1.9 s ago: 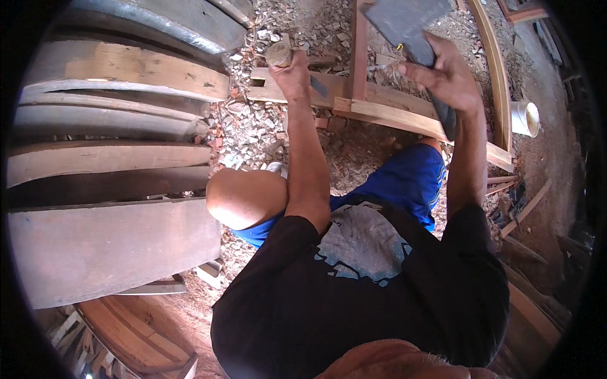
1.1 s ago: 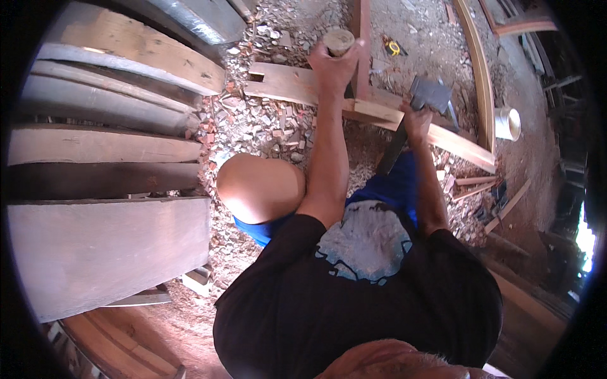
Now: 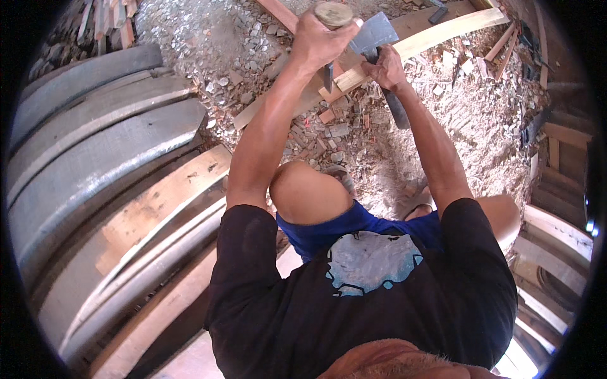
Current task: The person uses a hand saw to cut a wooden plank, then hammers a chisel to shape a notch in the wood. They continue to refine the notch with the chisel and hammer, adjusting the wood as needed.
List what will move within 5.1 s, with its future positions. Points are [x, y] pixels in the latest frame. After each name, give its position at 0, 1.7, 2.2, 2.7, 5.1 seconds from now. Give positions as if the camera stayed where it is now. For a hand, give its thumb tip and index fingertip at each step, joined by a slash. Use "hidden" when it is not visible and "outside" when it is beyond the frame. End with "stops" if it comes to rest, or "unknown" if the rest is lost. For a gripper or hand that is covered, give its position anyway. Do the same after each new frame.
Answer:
hatchet-style hammer with dark handle: [377, 53] [517, 85] [418, 61] [488, 57] hidden
wooden-handled chisel: [330, 43] [354, 56] [358, 59] [358, 62] [344, 57]
left hand: [358, 25]/[347, 20] [379, 56]/[366, 40] [382, 70]/[368, 51] [379, 76]/[371, 52] [363, 60]/[355, 43]
right hand: [364, 62]/[369, 49] [506, 59]/[502, 50] [420, 76]/[423, 61] [453, 56]/[460, 44] unknown

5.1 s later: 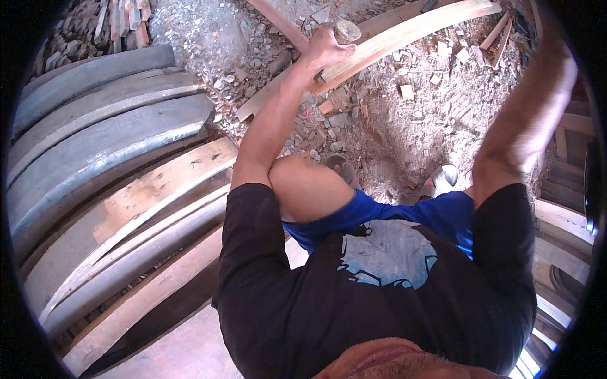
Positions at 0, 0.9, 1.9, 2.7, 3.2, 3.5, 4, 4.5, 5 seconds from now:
hatchet-style hammer with dark handle: hidden [512, 88] [388, 37] [473, 49] [386, 64] [455, 31] [376, 105] [418, 80] [402, 38]
wooden-handled chisel: [337, 47] [309, 52] [327, 49] [330, 52] [315, 54] [322, 57] [273, 87] [290, 91] [234, 77]
left hand: [354, 48]/[346, 34] [329, 39]/[320, 37] [352, 45]/[339, 32] [350, 53]/[342, 37] [335, 53]/[326, 39] [343, 56]/[331, 38] [287, 73]/[279, 65] [304, 93]/[302, 79] [255, 56]/[241, 50]

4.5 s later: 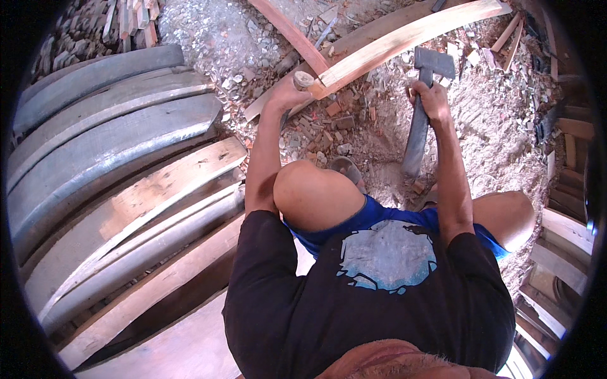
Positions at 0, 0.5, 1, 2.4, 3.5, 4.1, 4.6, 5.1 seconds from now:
hatchet-style hammer with dark handle: [426, 83] [411, 39] [412, 48] [427, 40] [404, 18] [408, 28] [419, 24] [432, 1]
wooden-handled chisel: [297, 93] [238, 81] [260, 24] [341, 9] [359, 28] [364, 29] [343, 17] [356, 21]
left hand: [311, 94]/[309, 81] [258, 60]/[244, 54] [288, 8]/[269, 0] outside [379, 29]/[369, 20] [382, 31]/[377, 23] [365, 7]/[358, 0] [377, 22]/[363, 13]
right hand: [413, 80]/[412, 91] [403, 46]/[412, 49] [407, 56]/[413, 58] [417, 50]/[422, 51] [402, 26]/[408, 22] [403, 35]/[405, 29] [405, 34]/[412, 34] [416, 9]/[422, 9]

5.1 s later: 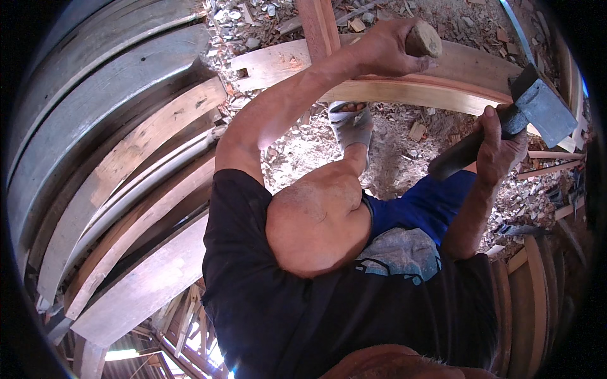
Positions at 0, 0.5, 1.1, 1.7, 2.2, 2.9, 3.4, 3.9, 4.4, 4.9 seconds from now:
hatchet-style hammer with dark handle: [512, 119] [470, 108] [514, 128] [490, 110] [466, 112] [464, 145] [507, 136] [408, 170] [394, 160] [394, 160]
wooden-handled chisel: [408, 45] [415, 57] [403, 45] [407, 56] [407, 64] [411, 45] [412, 56] [299, 24] [326, 38] [294, 60]
left hand: [430, 70]/[426, 39] [430, 81]/[430, 53] [425, 66]/[431, 44] [425, 79]/[426, 51] [422, 88]/[425, 60] [435, 68]/[438, 44] [433, 80]/[431, 49] [302, 5]/outside [335, 23]/[312, 6] [312, 43]/[302, 42]
right hand: [486, 107]/[495, 108] [452, 101]/[462, 96] [489, 111]/[497, 110] [457, 97]/[468, 91] [439, 109]/[450, 101] [442, 154]/[449, 147] [486, 127]/[492, 122] [409, 179]/[418, 165] [352, 67]/[348, 55] [330, 70]/[317, 54]

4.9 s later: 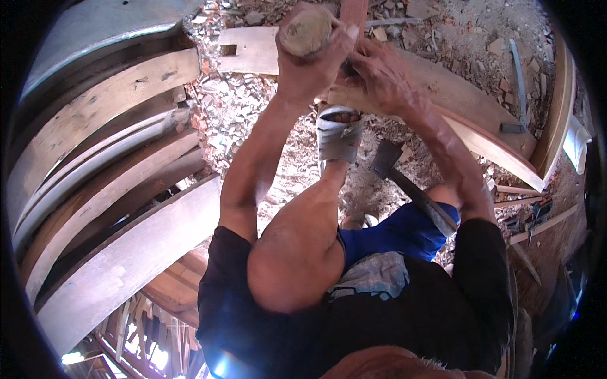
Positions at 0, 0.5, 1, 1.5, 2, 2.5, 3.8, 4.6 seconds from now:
hatchet-style hammer with dark handle: [406, 185] [406, 185] [396, 177] [438, 198] [481, 157] [481, 163] [411, 196] [411, 180]
wooden-handled chisel: [322, 47] [337, 43] [426, 66] [435, 85] [443, 85] [447, 102] [372, 36] [366, 34]
left hand: [365, 36]/[351, 29] [378, 29]/[360, 14] [462, 92]/[472, 65] [456, 114]/[466, 96] [450, 104]/[459, 90] [448, 124]/[459, 112] [440, 22]/outside [376, 12]/outside
right hand: [351, 72]/[343, 50] [359, 75]/[358, 56] [392, 187]/[401, 177] [424, 208]/[430, 189] [461, 152]/[468, 149] [464, 151]/[465, 149] [406, 202]/[412, 193] [379, 78]/[377, 61]

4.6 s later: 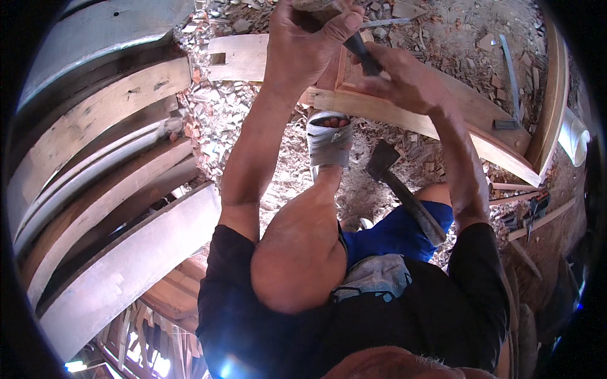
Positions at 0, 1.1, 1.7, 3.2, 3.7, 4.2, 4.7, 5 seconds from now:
wooden-handled chisel: [349, 38] [345, 61] [342, 69] [413, 122] [414, 116] [411, 114] [402, 106] [416, 116]
left hand: [356, 15]/outside [361, 56]/[345, 40] [370, 69]/[355, 51] [302, 69]/[295, 61] [307, 62]/[302, 56] [310, 63]/[304, 56] [308, 62]/[300, 56] [305, 62]/[299, 55]
right hand: [364, 81]/[362, 64] [367, 83]/[358, 69] [359, 96]/[359, 82] [440, 146]/[418, 109] [434, 123]/[408, 105] [417, 117]/[396, 101] [419, 109]/[398, 98] [434, 121]/[415, 111]

